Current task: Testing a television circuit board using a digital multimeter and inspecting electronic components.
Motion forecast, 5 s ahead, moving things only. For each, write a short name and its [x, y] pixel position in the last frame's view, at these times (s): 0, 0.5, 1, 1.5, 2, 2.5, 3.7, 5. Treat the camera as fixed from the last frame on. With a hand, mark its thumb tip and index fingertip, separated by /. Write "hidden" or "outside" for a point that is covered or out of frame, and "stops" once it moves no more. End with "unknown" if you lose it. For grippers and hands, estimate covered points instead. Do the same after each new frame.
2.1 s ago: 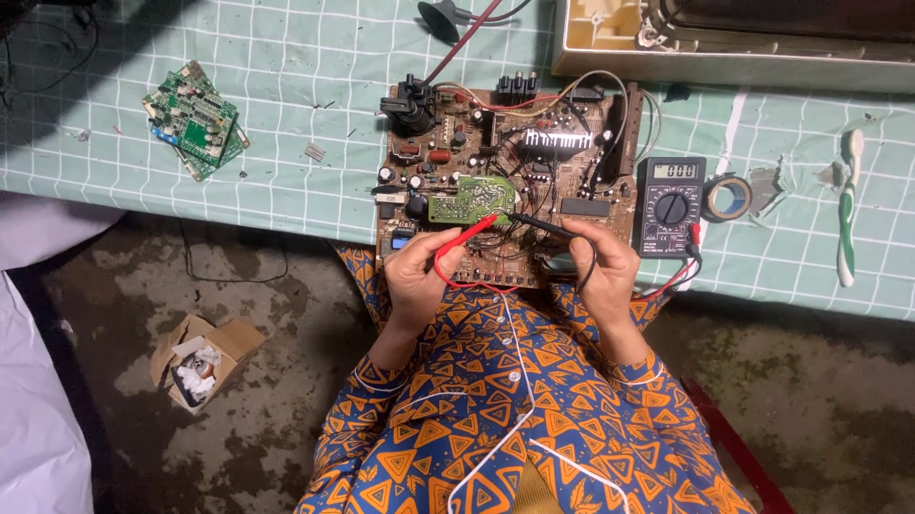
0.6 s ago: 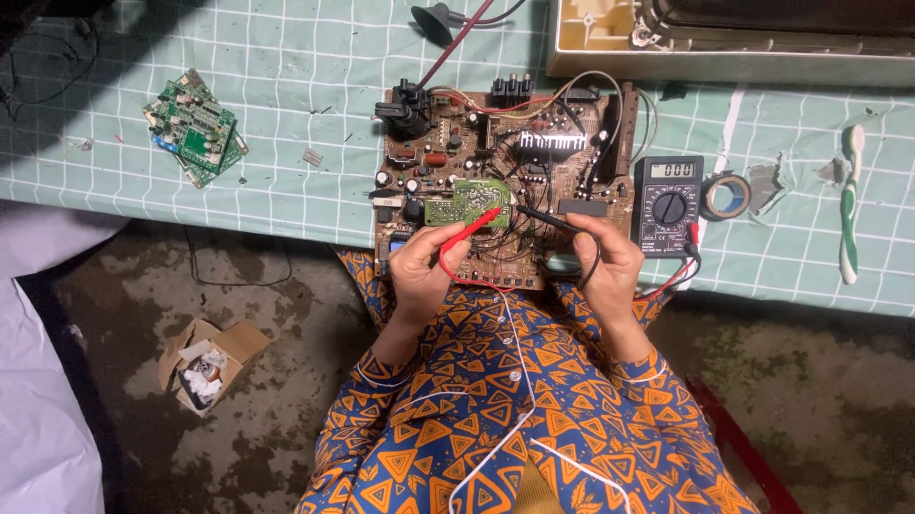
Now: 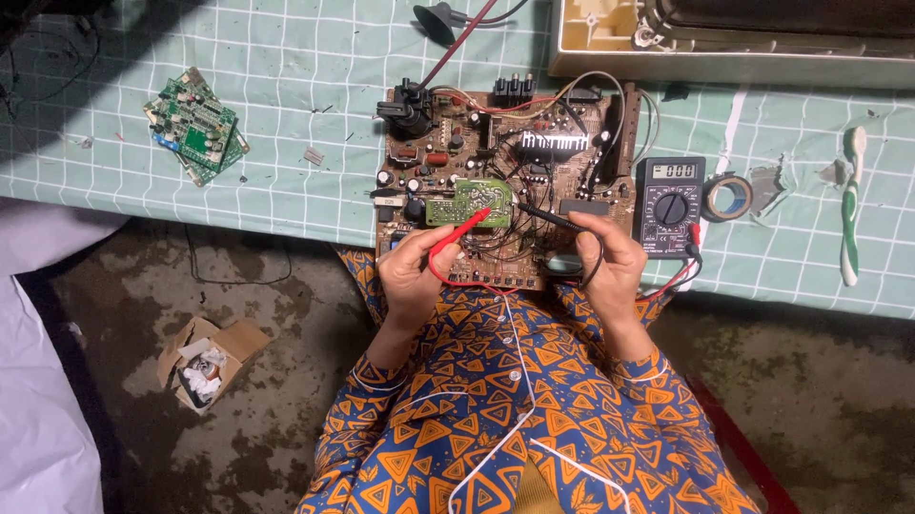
red multimeter probe: [463, 227] [455, 226] [452, 227] [453, 227] [455, 226] [453, 227] [448, 234] [435, 236]
black multimeter probe: [552, 218] [537, 219] [531, 220] [528, 218] [528, 218] [530, 219] [527, 224] [516, 226]
left hand: [454, 244]/[451, 229] [444, 243]/[441, 227] [440, 246]/[436, 231] [442, 245]/[438, 230] [444, 244]/[440, 229] [441, 245]/[437, 230] [437, 250]/[435, 237] [426, 253]/[422, 240]
right hand: [581, 232]/[571, 216] [567, 234]/[559, 218] [559, 233]/[550, 217] [557, 233]/[550, 218] [557, 231]/[549, 217] [559, 232]/[550, 217] [556, 237]/[549, 222] [545, 238]/[537, 223]

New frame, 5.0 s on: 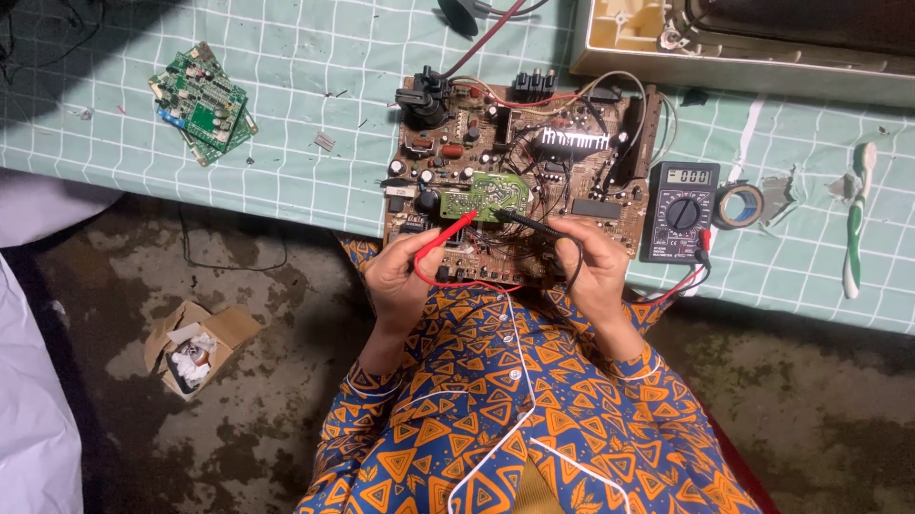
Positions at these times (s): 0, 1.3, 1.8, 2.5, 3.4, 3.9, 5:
black multimeter probe: [532, 224] [520, 224] [521, 224] [520, 225] [515, 224] stops
left hand: [440, 247]/[436, 233] [434, 249]/[430, 235] [435, 251]/[433, 237] [435, 248]/[431, 236] [427, 252]/[424, 238] stops
right hand: [562, 238]/[554, 223] [544, 240]/[539, 223] [545, 240]/[539, 224] [545, 239]/[538, 223] [541, 237]/[534, 222] stops

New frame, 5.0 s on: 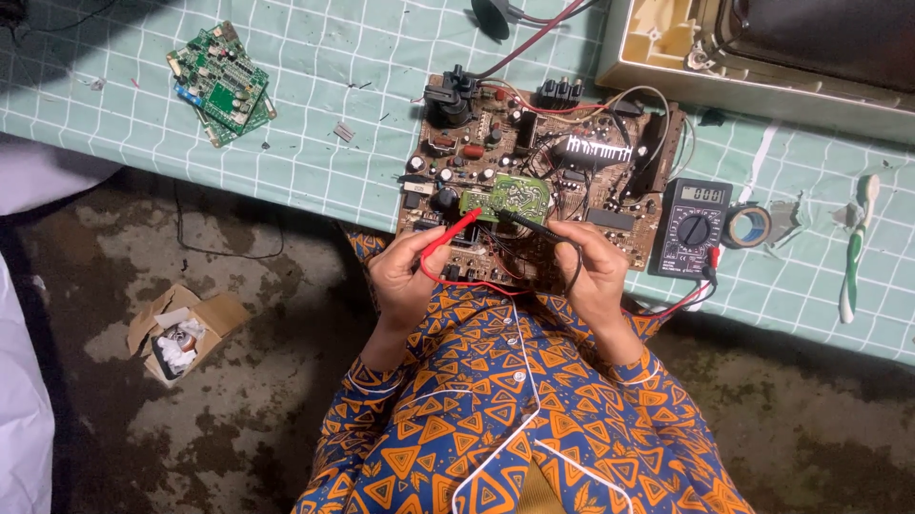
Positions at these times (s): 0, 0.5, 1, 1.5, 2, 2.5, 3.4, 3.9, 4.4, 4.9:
red multimeter probe: [455, 228] [450, 227] [453, 228] [464, 224] [476, 214] [473, 209] [479, 214] [485, 231] [497, 242] [507, 240]
black multimeter probe: [532, 226] [527, 224] [528, 224] [547, 217] [557, 214] [552, 211] [549, 214] [567, 230] [577, 242] [576, 239]
left hand: [444, 246]/[439, 232] [439, 247]/[436, 233] [441, 245]/[439, 231] [452, 240]/[451, 225] [464, 230]/[464, 216] [462, 224]/[460, 209] [469, 229]/[466, 214] [475, 246]/[473, 231] [488, 257]/[485, 243] [501, 255]/[498, 242]
right hand: [558, 242]/[552, 226] [554, 242]/[547, 225] [552, 241]/[546, 225] [574, 238]/[568, 220] [582, 232]/[577, 213] [574, 228]/[568, 210] [574, 232]/[568, 215] [591, 248]/[586, 229] [601, 261]/[598, 243] [599, 260]/[596, 242]

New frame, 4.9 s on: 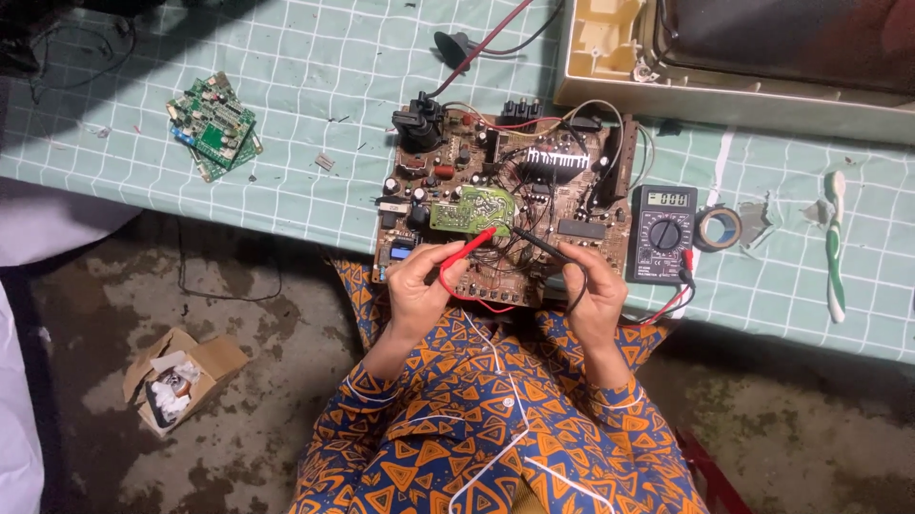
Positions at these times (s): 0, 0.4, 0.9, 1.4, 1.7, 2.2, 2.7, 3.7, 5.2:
red multimeter probe: [470, 246] [472, 245] [467, 243] [454, 246] [457, 244] [457, 244] [429, 245] [432, 244] [437, 227]
black multimeter probe: [542, 244] [541, 243] [540, 243] [527, 243] [525, 241] [524, 241] [509, 242] [499, 239] [510, 229]
left hand: [465, 261]/[462, 247] [466, 260]/[463, 246] [461, 260]/[457, 247] [447, 260]/[444, 247] [451, 260]/[448, 248] [449, 260]/[446, 248] [423, 263]/[420, 252] [426, 263]/[421, 249] [426, 243]/[424, 228]
right hand: [566, 262]/[562, 245] [566, 262]/[562, 245] [566, 262]/[562, 245] [551, 261]/[547, 244] [551, 260]/[546, 243] [550, 261]/[545, 244] [535, 259]/[531, 241] [521, 256]/[517, 241] [528, 247]/[524, 230]

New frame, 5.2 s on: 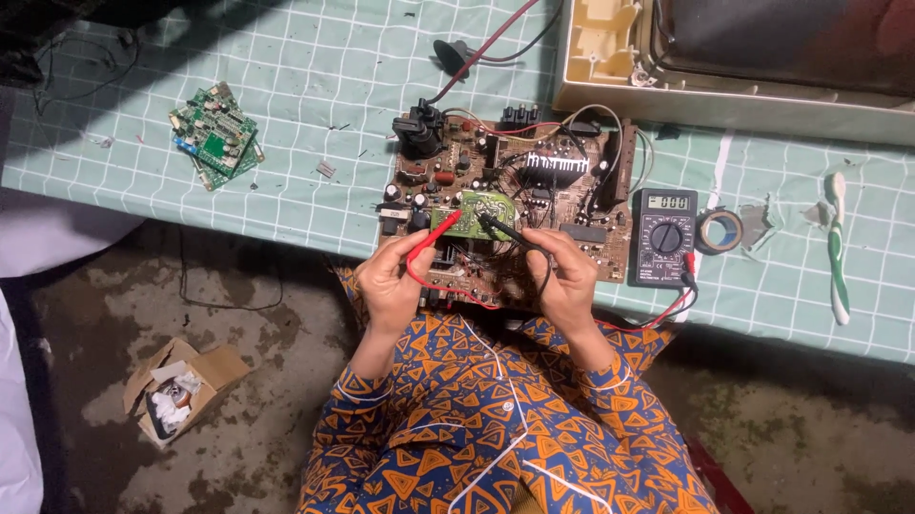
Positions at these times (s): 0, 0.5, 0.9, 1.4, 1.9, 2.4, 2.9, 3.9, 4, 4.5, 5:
red multimeter probe: [437, 231] [444, 234] [449, 240] [460, 256] [451, 249] [446, 239] [441, 237] [500, 272] [499, 276] [760, 242] [693, 191]
black multimeter probe: [510, 233] [511, 233] [509, 239] [478, 263] [473, 275] [470, 282] [464, 279] [518, 293] [521, 294] [807, 281] [714, 189]
left hand: [427, 247]/[425, 233] [429, 249]/[428, 237] [437, 256]/[439, 242] [457, 289]/[472, 271] [463, 291]/[462, 282] [465, 279]/[459, 274] [460, 279]/[454, 275] [523, 304]/[513, 308] [526, 302]/[520, 306] [471, 235]/[453, 188] [472, 234]/[455, 186]
right hand: [529, 250]/[525, 234] [528, 250]/[524, 235] [529, 257]/[523, 240] [480, 303]/[479, 286] [481, 321]/[473, 308] [658, 236]/[681, 230] [662, 231]/[668, 229] [513, 316]/[510, 297] [522, 318]/[513, 309] [770, 293]/[751, 287] [703, 214]/[708, 200]

